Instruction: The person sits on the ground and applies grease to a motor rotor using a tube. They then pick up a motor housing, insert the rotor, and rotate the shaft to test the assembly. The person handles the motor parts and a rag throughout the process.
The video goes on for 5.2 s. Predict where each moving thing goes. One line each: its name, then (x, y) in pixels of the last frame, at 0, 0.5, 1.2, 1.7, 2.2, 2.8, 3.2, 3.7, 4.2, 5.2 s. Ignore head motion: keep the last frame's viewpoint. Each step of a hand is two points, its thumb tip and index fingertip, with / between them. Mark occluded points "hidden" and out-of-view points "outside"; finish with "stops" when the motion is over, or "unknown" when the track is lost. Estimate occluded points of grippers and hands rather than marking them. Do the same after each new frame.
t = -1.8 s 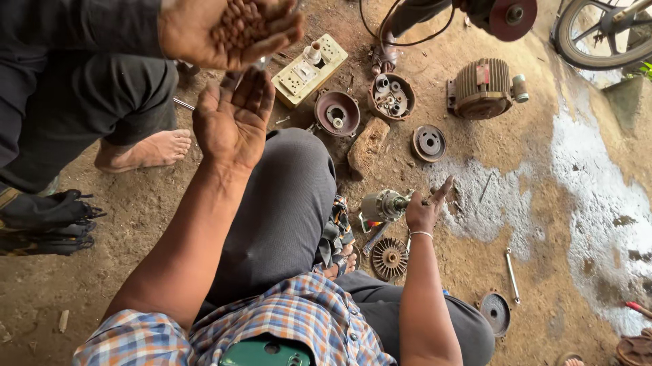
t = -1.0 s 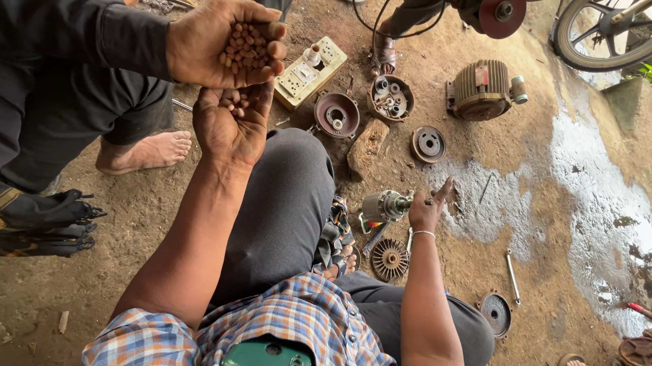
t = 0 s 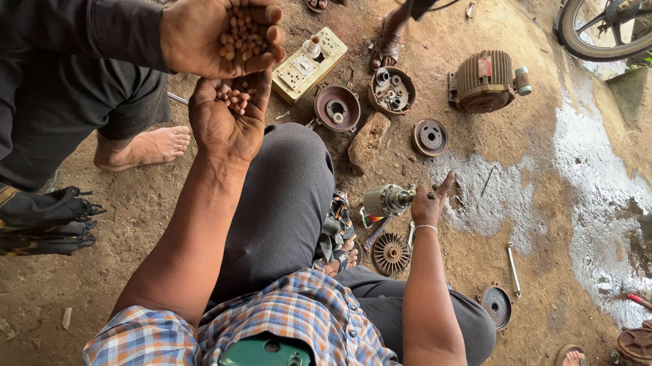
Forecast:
left hand: (221, 68)/(231, 77) (222, 65)/(247, 54) (320, 95)/(391, 95) unknown
right hand: (421, 191)/(455, 172) (422, 190)/(455, 172) (414, 188)/(447, 175) (424, 187)/(453, 169) (406, 172)/(423, 156) (385, 187)/(402, 173) (383, 219)/(400, 193) (388, 232)/(412, 202) (381, 244)/(406, 210) (358, 223)/(401, 208)

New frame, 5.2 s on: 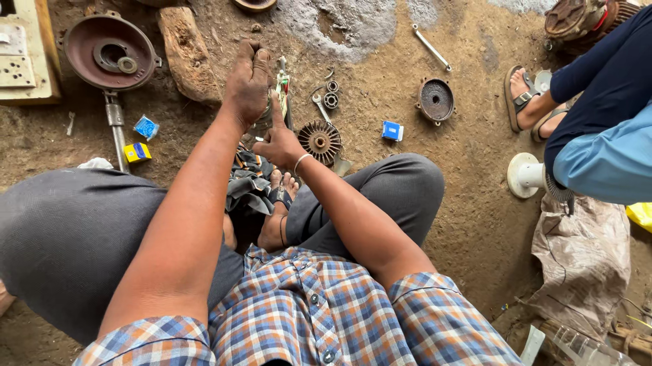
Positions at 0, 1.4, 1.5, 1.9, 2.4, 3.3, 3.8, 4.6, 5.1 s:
metal motor rotor with shaft: hidden (260, 99) (257, 99) hidden hidden hidden hidden (214, 113) (238, 112)
dark patterned rag: (250, 183) (248, 171) (248, 173) (255, 174) (258, 167) (262, 166) (256, 175) (232, 185) (232, 185)
left hand: (263, 53)/(265, 54) (261, 46)/(268, 41) (252, 41)/(262, 35) (262, 44)/(260, 34) (279, 45)/(279, 36) (287, 56)/(290, 40) (278, 52)/(283, 42) (136, 73)/(141, 73) (169, 140)/(163, 136)
right hand: (258, 148)/(283, 95) (257, 182)/(261, 178) (262, 188)/(262, 178) (252, 195)/(254, 190) (250, 186)/(237, 173) (247, 184)/(247, 179) (246, 193)/(247, 172) (246, 90)/(215, 92) (241, 87)/(235, 105)

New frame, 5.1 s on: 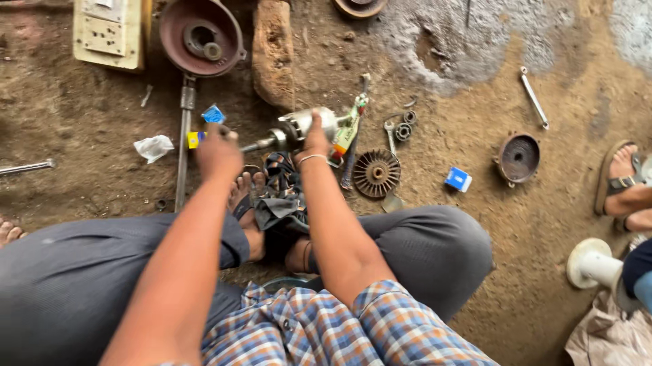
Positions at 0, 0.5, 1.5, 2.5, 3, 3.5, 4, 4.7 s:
reddish-brown round motor housing: (201, 37) (201, 37) (201, 37) (209, 37) (206, 19) (200, 10) outside (495, 206)
dark patterned rag: (278, 198) (278, 198) (293, 186) (303, 186) (303, 189) (303, 189) (436, 165) (548, 173)
left hand: (230, 136)/(225, 131) (236, 135)/(227, 120) (221, 52)/(221, 53) (202, 42)/(181, 35) (225, 40)/outside (225, 24)/outside outside (535, 199)/(554, 121)
right hand: (316, 101)/(303, 112) (306, 109)/(347, 141) (308, 205)/(317, 191) (303, 222)/(301, 210) (308, 220)/(290, 206) (308, 219)/(303, 213) (488, 145)/(482, 124) (483, 151)/(530, 118)

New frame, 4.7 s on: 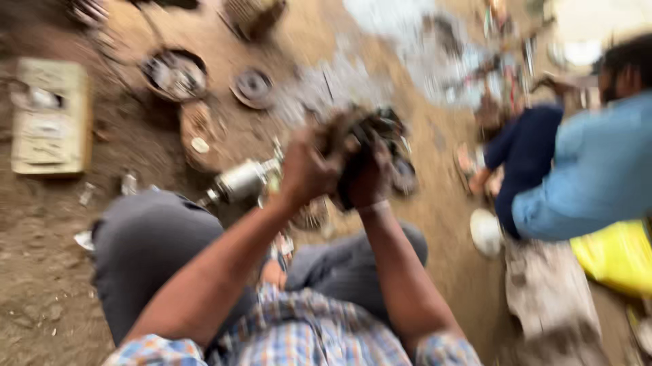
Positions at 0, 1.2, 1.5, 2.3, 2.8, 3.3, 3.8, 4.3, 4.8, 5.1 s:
reddish-brown round motor housing: (338, 142) (300, 140) (289, 144) (297, 146) (282, 142) (277, 144) (273, 135) (249, 138) (127, 147) (106, 165)
dark patterned rag: (375, 142) (362, 93) (316, 249) (301, 206) (365, 145) (314, 179) (286, 170) (243, 271) (248, 265) (248, 265)
left hand: (357, 139)/(350, 107) (300, 127)/(289, 103) (285, 131)/(275, 109) (304, 149)/(290, 120) (273, 126)/(267, 111) (276, 132)/(266, 110) (287, 133)/(274, 121) (245, 111)/(233, 122) (115, 132)/(110, 144) (99, 141)/(98, 154)
right hand: (345, 146)/(357, 122) (315, 149)/(322, 116) (331, 214)/(319, 201) (287, 186)/(293, 161) (374, 146)/(366, 141) (333, 218)/(338, 215) (283, 159)/(295, 137) (241, 288)/(216, 260) (268, 204)/(272, 191) (244, 221)/(245, 199)

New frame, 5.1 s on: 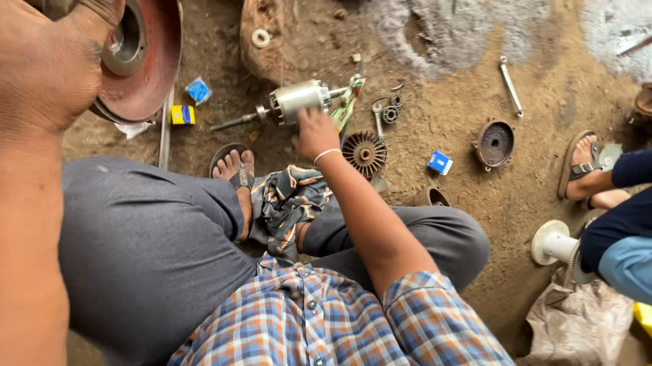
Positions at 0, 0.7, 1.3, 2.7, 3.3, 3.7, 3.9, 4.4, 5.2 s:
reddish-brown round motor housing: (127, 53) (112, 40) (152, 41) (272, 78) (265, 89) (282, 96) (293, 102) (296, 112) (296, 117)
left hand: (113, 11)/(116, 32) (115, 25)/(90, 1) (140, 7)/(121, 10) (283, 113)/(299, 75) (289, 126)/(308, 112) (311, 170)/(323, 138) (283, 64)/(271, 50) (298, 114)/(306, 99) (304, 116)/(308, 104)
right hand: (294, 140)/(302, 115) (217, 133)/(219, 131) (296, 68)/(289, 58) (249, 93)/(255, 72) (354, 73)/(300, 80) (318, 85)/(306, 82) (329, 94)/(314, 84) (330, 107)/(323, 92) (325, 110)/(322, 93)

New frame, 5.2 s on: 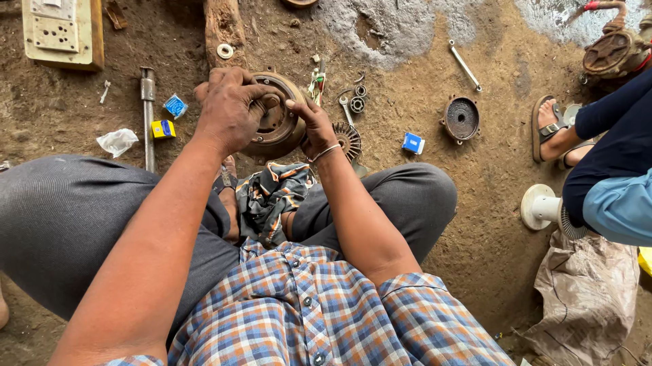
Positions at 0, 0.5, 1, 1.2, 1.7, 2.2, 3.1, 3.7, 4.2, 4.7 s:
reddish-brown round motor housing: (265, 113) (263, 115) (260, 112) (258, 113) (253, 103) (261, 112) (256, 105) (257, 97) (256, 107) (259, 107)
left hand: (270, 107)/(272, 96) (282, 94)/(282, 93) (280, 59)/(282, 86) (282, 61)/(282, 83) (254, 50)/(265, 68) (267, 67)/(277, 97) (267, 60)/(272, 91) (277, 29)/(276, 60) (267, 47)/(272, 69) (275, 45)/(276, 59)
right hand: (291, 104)/(287, 91) (288, 104)/(282, 96) (281, 104)/(288, 86) (283, 105)/(290, 85) (274, 100)/(287, 87) (282, 98)/(290, 95) (275, 91)/(289, 88) (290, 80)/(296, 76) (278, 88)/(286, 87) (280, 84)/(288, 81)

